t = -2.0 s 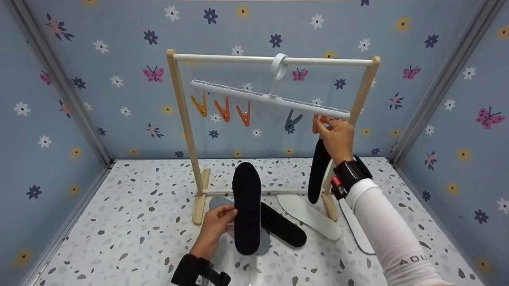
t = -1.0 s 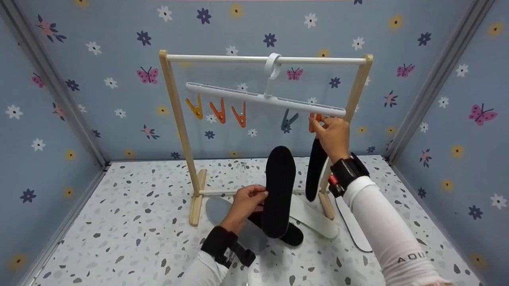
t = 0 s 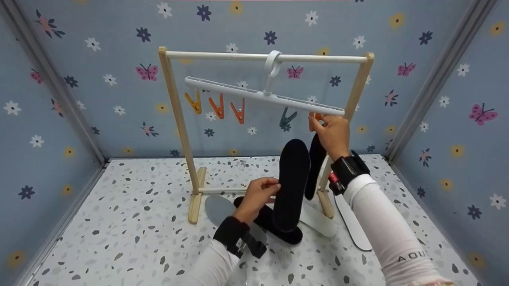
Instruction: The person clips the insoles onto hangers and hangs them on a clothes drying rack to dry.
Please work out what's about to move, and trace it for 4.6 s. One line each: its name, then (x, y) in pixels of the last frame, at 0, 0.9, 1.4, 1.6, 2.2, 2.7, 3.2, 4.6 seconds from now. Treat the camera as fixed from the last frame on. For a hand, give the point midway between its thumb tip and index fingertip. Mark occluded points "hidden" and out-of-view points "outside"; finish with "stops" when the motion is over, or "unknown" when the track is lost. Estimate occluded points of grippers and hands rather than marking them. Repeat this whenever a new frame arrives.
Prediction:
black insole: (292, 185) (297, 182) (301, 180) (302, 179) (307, 179) (309, 179) (309, 176) (313, 168)
left hand: (275, 180) (279, 178) (283, 176) (285, 176) (290, 177) (292, 177) (294, 175) (278, 180)

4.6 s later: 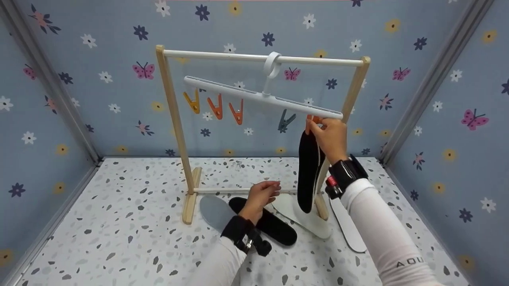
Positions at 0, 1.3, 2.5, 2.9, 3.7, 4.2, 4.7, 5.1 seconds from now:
black insole: (309, 169) (293, 158) (291, 158) (290, 157) (289, 155) stops
gray insole: (217, 213) (217, 213) (217, 213) (217, 213) (230, 230) stops
left hand: (273, 181) (212, 213) (197, 214) (201, 211) (204, 209) (201, 203) (200, 205) (196, 203)
right hand: (304, 122) (303, 118) (293, 127) (292, 124) (290, 129) (292, 133) stops

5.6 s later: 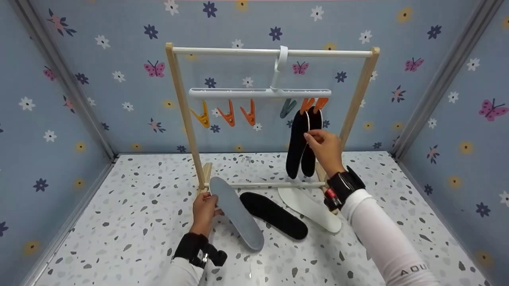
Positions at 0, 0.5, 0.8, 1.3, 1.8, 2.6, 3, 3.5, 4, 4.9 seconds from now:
gray insole: (237, 214) (246, 210) (251, 205) (263, 192) (273, 188) (274, 188) (276, 188) (277, 184) (278, 178) (276, 171)
left hand: (210, 192) (221, 185) (227, 181) (239, 168) (251, 161) (254, 161) (257, 161) (258, 157) (261, 150) (260, 143)
right hand: (300, 130) (295, 127) (295, 121) (289, 113) (287, 107) (283, 100) (280, 101) (281, 100) (284, 99) (285, 101)

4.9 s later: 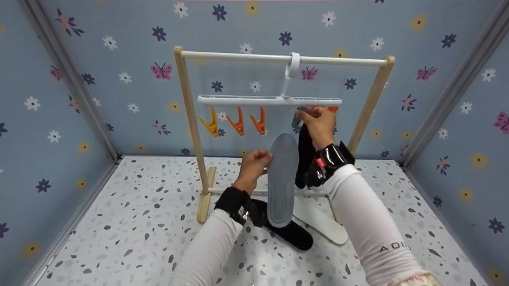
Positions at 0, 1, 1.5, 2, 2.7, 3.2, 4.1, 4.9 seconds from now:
gray insole: (282, 180) (283, 178) (285, 177) (285, 175) (288, 173) (289, 171) (288, 169) (290, 165)
white hanger with colored clips: (281, 101) (283, 101) (286, 102) (292, 103) (292, 103) (292, 103) (283, 101) (282, 99)
left hand: (267, 150) (269, 147) (270, 147) (270, 145) (271, 142) (271, 141) (271, 142) (267, 146)

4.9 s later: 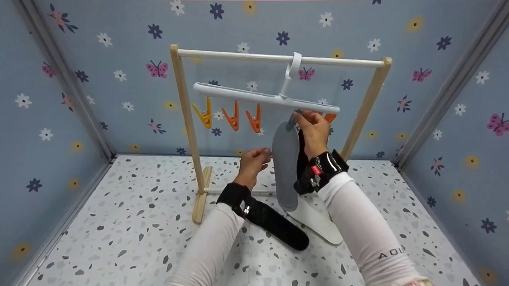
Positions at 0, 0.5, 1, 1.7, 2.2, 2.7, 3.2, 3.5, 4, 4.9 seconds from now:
left hand: (263, 146) (257, 155) (247, 161) (241, 173) (235, 180) (237, 188) (231, 199) (235, 204) (236, 209) (239, 184)
right hand: (291, 111) (294, 110) (297, 109) (304, 127) (309, 170) (335, 190) (359, 214) (359, 224) (362, 228) (364, 228)

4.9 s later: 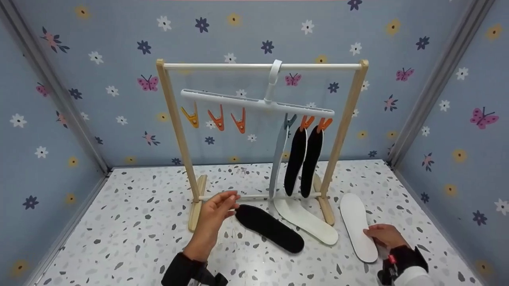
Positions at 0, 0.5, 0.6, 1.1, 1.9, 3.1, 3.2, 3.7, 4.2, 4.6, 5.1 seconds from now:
white insole: (358, 227) (357, 227) (357, 226) (358, 227) (358, 227) (359, 228) (358, 228) (359, 230) (357, 238) (361, 233) (316, 230)
left hand: (230, 190) (234, 154) (237, 147) (234, 130) (234, 119) (237, 111) (238, 111) (239, 114) (243, 114) stops
right hand: (359, 227) (358, 228) (358, 228) (359, 228) (358, 228) (358, 228) (358, 228) (359, 229) (356, 237) (358, 234) (317, 233)

